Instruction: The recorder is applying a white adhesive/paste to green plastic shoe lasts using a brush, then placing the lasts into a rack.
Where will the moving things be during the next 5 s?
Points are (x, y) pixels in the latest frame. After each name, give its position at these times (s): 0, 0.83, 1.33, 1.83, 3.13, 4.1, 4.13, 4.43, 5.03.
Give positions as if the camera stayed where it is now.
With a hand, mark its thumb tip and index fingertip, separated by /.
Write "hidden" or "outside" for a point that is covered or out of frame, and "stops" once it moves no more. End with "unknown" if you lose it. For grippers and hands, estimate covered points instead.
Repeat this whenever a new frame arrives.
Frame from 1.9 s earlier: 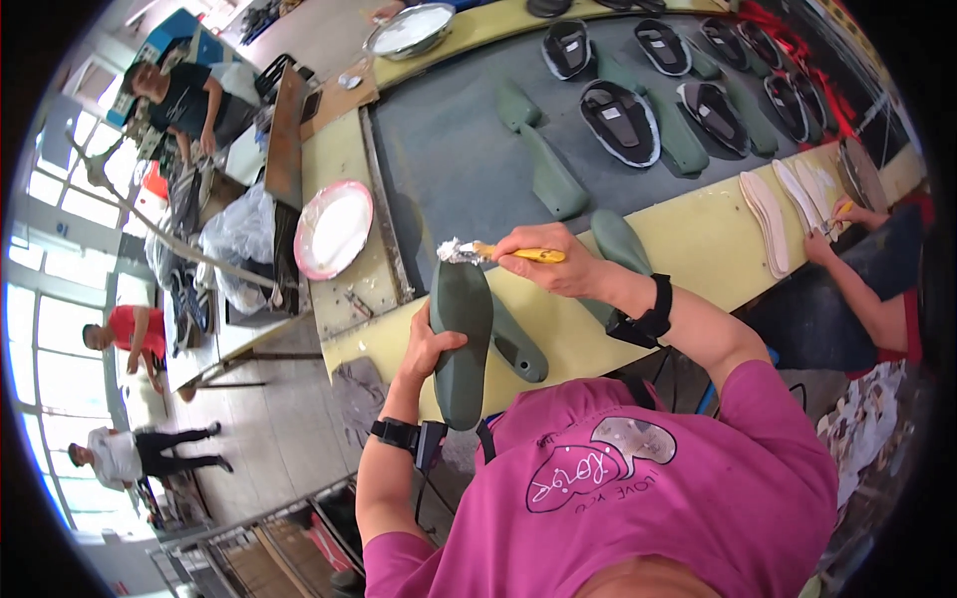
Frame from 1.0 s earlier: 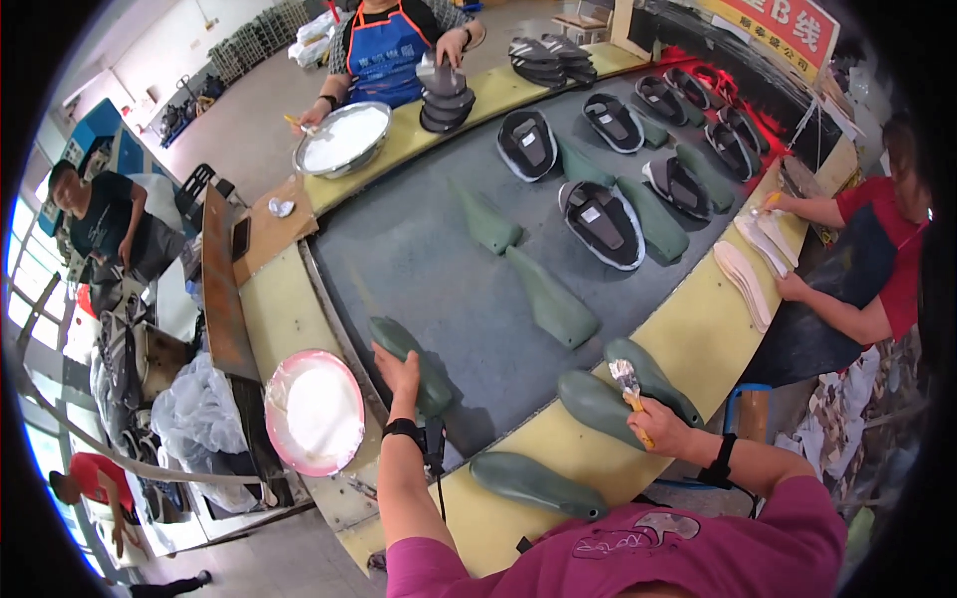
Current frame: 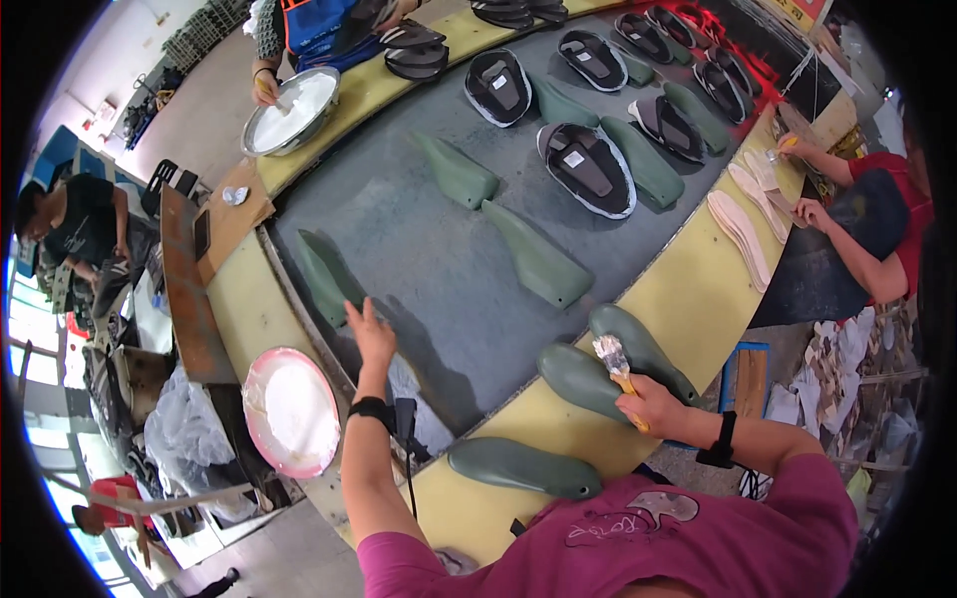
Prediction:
yellow-handled glue brush: (621, 377) (610, 381) (550, 435) (571, 393) (434, 523) (346, 474) stops
green plastic shoe last: (523, 468) (511, 461) (496, 471) (477, 436) (436, 374) stops
left hand: (384, 324)/(366, 299) (513, 470)/(468, 459) (496, 465)/(469, 440) (477, 434)/(467, 404) (415, 539)/(384, 545) (447, 547)/(409, 553) (448, 544)/(409, 549) (482, 585)/(455, 593) outside
right hand: (626, 411)/(620, 401) (613, 399)/(600, 389) (556, 428)/(543, 421) (578, 393)/(568, 392) (471, 502)/(450, 513) (413, 523)/(373, 521) (422, 529)/(382, 528) (420, 522)/(381, 520) (444, 592)/(420, 595)

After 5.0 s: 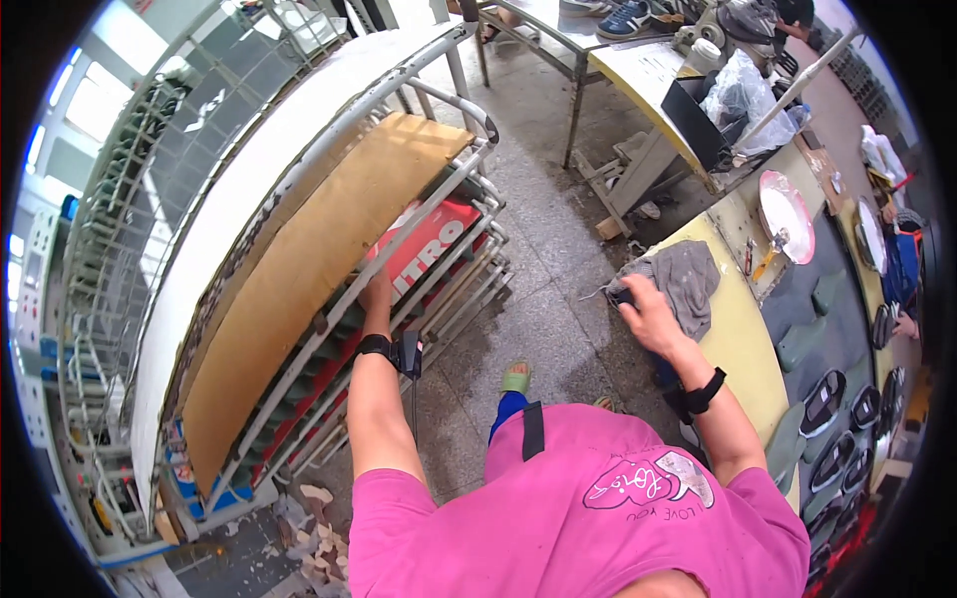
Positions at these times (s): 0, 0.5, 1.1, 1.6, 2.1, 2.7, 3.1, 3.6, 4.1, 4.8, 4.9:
green plastic shoe last: hidden (428, 281) (665, 321) (744, 413) (743, 409) (751, 417) (753, 430) (774, 448) stops
green plastic shoe last: hidden hidden hidden (367, 265) (388, 285) (670, 337) (740, 394) (773, 423) stops
left hand: (387, 264)/(358, 268) (427, 311)/(401, 300) (443, 300)/(434, 285) (360, 262)/(356, 240) (434, 270)/(432, 252) (665, 342)/(663, 313) (730, 410)/(746, 378) (722, 370)/(726, 343) (460, 214)/(446, 199) (469, 204)/(467, 176) (462, 213)/(462, 186)
right hand: (623, 309)/(625, 280) (529, 330)/(511, 286) (670, 327)/(666, 305) (785, 396)/(757, 390) (782, 402)/(754, 394) (753, 409)/(763, 396) (744, 439)/(757, 421) (789, 425)/(794, 415) (707, 367)/(707, 352) (649, 351)/(648, 337) (646, 347)/(643, 332)

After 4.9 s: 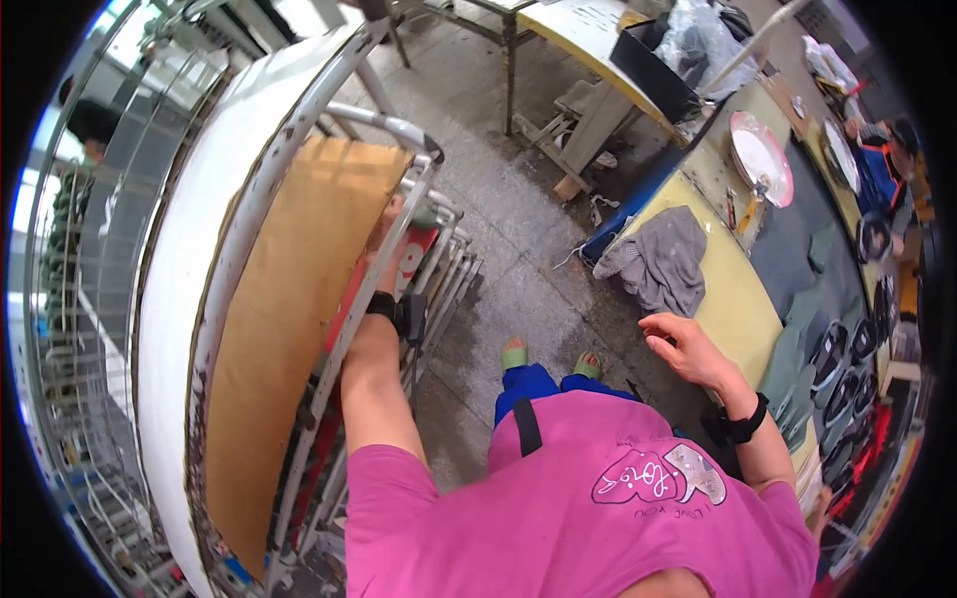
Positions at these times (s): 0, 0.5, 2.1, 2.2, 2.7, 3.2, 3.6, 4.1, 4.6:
green plastic shoe last: (425, 215) (435, 416) (609, 386) (738, 392) (763, 356) (752, 310) (745, 302) (739, 297) (746, 314)
green plastic shoe last: hidden hidden (438, 444) (502, 405) (694, 304) (695, 264) (697, 261) (701, 258) (704, 256)
left hand: (417, 225)/(409, 194) (411, 427)/(387, 416) (397, 414)/(417, 393) (476, 355)/(499, 349) (732, 258)/(723, 274) (738, 230)/(727, 241) (755, 271)/(741, 274) (744, 280)/(728, 276) (727, 249)/(710, 240)
right hand: (652, 341)/(645, 324) (531, 335)/(519, 323) (581, 328)/(569, 316) (715, 337)/(701, 328) (770, 305)/(760, 302) (725, 287)/(728, 274) (696, 298)/(712, 283) (689, 294)/(708, 276) (701, 312)/(721, 287)

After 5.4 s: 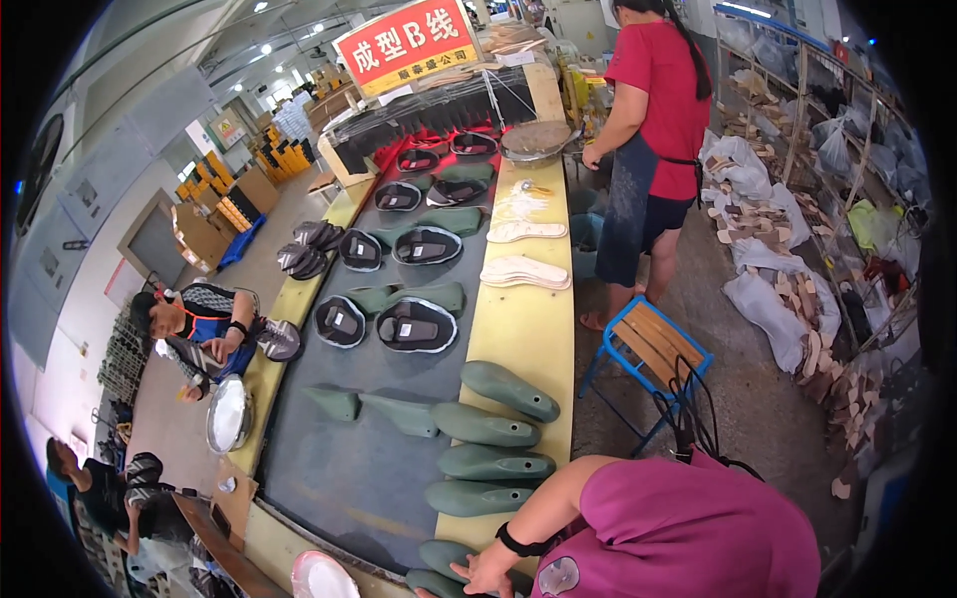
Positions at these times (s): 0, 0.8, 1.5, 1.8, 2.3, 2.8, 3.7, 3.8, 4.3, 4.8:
yellow-handled glue brush: outside outside (384, 595) (367, 551) (401, 514) (476, 480) (485, 490) (481, 489) (484, 488) (435, 490)
green plastic shoe last: (464, 564) (490, 539) (490, 539) (490, 539) (490, 539) (490, 539) (490, 539) (490, 539) (468, 538) (454, 555)
green plastic shoe last: (441, 585) outside outside outside (433, 576) (383, 515) (312, 468) (318, 457) stops
left hand: (428, 590)/outside outside (478, 588)/outside outside/(452, 596) (448, 573)/(429, 556) (379, 504)/(372, 506) (353, 487)/(331, 471) (358, 491)/(336, 476) (496, 544)/(455, 546) (471, 554)/(454, 546)
right hand: outside/(478, 582) (482, 552)/(449, 553) (406, 592)/(401, 594) (388, 556)/(381, 556) (409, 515)/(404, 514) (504, 495)/(491, 489) (518, 502)/(500, 502) (513, 500)/(496, 500) (517, 496)/(496, 499) (446, 495)/(440, 495)

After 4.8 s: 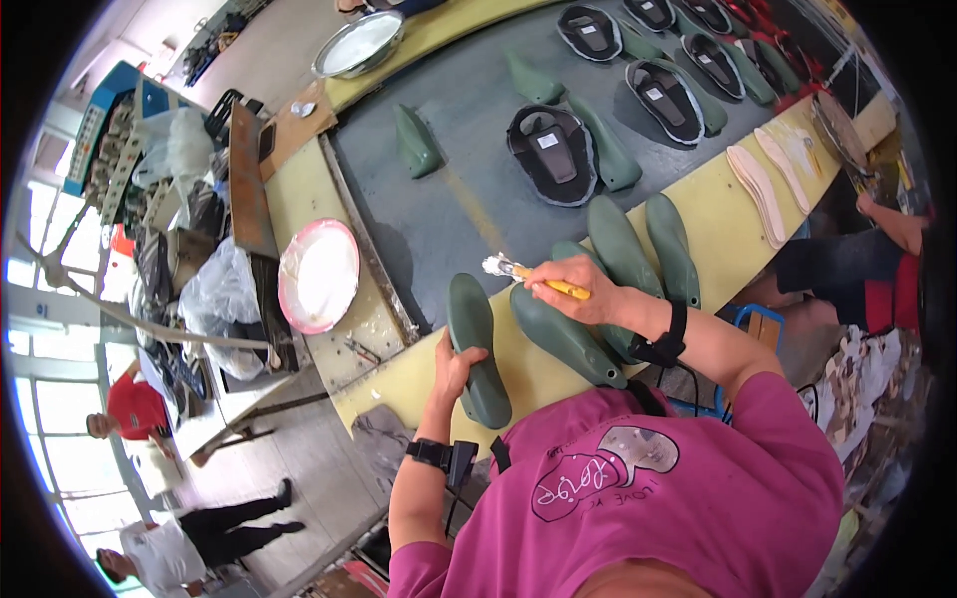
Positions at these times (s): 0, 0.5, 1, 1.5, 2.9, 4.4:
yellow-handled glue brush: (534, 277) (570, 251) (581, 287) (566, 280) (571, 281) (587, 281)
green plastic shoe last: (477, 348) (495, 257) (494, 213) (520, 205) stops
left hand: (481, 351)/(472, 326) (476, 285)/(477, 267) (454, 214)/(445, 211) (439, 330)/(419, 310) (454, 354)/(434, 336) (584, 356)/(530, 321)
right hand: (538, 291)/(533, 286) (565, 263)/(566, 263) (572, 321)/(570, 306) (557, 309)/(557, 297) (570, 316)/(562, 301) (593, 315)/(583, 300)

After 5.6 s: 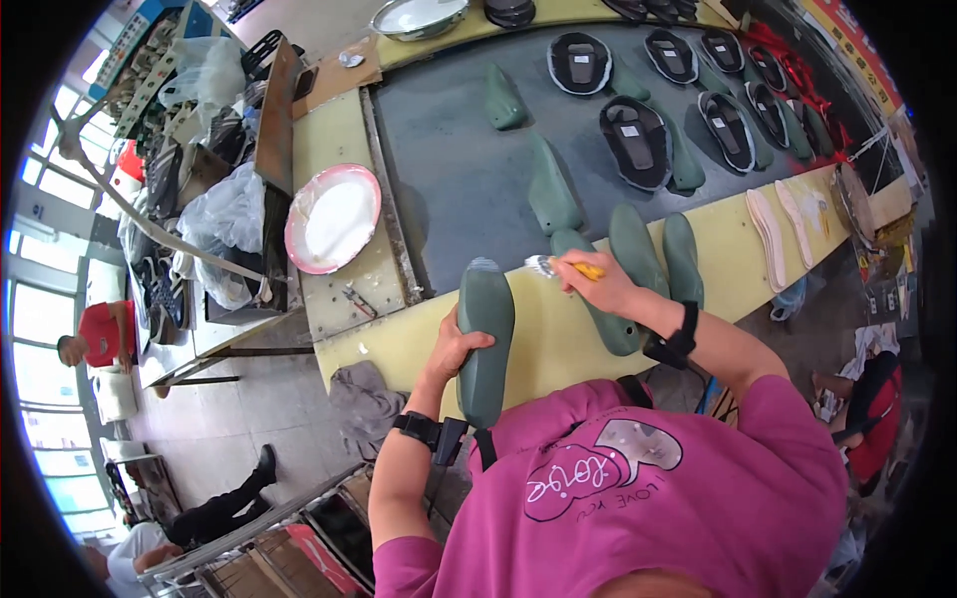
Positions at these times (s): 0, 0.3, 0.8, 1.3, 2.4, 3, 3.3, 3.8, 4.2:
yellow-handled glue brush: (564, 268) (584, 279) (590, 290) (596, 305) (605, 257) (559, 244) (565, 275) (566, 282) (433, 279)
green plastic shoe last: (595, 295) (595, 295) (595, 295) (595, 295) (559, 293) (515, 310) (472, 271) (443, 232) (428, 221)
green plastic shoe last: (483, 341) (471, 328) (439, 234) (406, 160) (412, 131) stops
left hand: (491, 339)/(486, 305) (490, 340)/(461, 308) (466, 279)/(440, 245) (428, 190)/(408, 167) (545, 320)/(528, 282) (514, 319)/(513, 286) (475, 282)/(475, 270) (448, 222)/(431, 220) (396, 352)/(371, 334)
right hand: (559, 273)/(559, 276) (590, 311)/(583, 296) (598, 326)/(587, 305) (599, 338)/(590, 321) (603, 277)/(603, 267) (565, 245)/(560, 246) (559, 275)/(558, 278) (561, 298)/(562, 292) (445, 303)/(434, 291)

